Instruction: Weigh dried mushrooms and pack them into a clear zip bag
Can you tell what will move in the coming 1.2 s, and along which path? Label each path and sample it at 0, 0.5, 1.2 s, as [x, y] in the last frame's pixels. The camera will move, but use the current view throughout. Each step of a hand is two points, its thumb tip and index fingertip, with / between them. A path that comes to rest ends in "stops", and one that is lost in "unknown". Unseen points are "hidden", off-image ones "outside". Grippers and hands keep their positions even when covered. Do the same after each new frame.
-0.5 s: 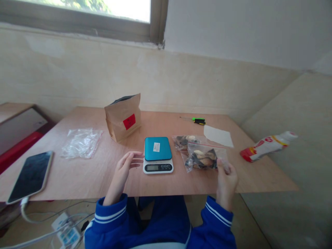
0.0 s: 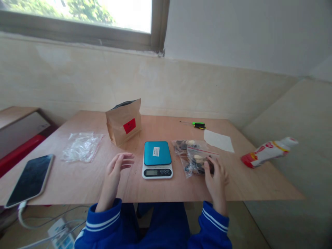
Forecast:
brown paper pouch with red label: [124, 122] [125, 122] [136, 139]
left hand: [124, 155]/[131, 157] [122, 120]/[119, 110] [126, 157]/[125, 151]
right hand: [207, 163]/[207, 158] [217, 163]/[211, 157] [143, 154]/[136, 150]

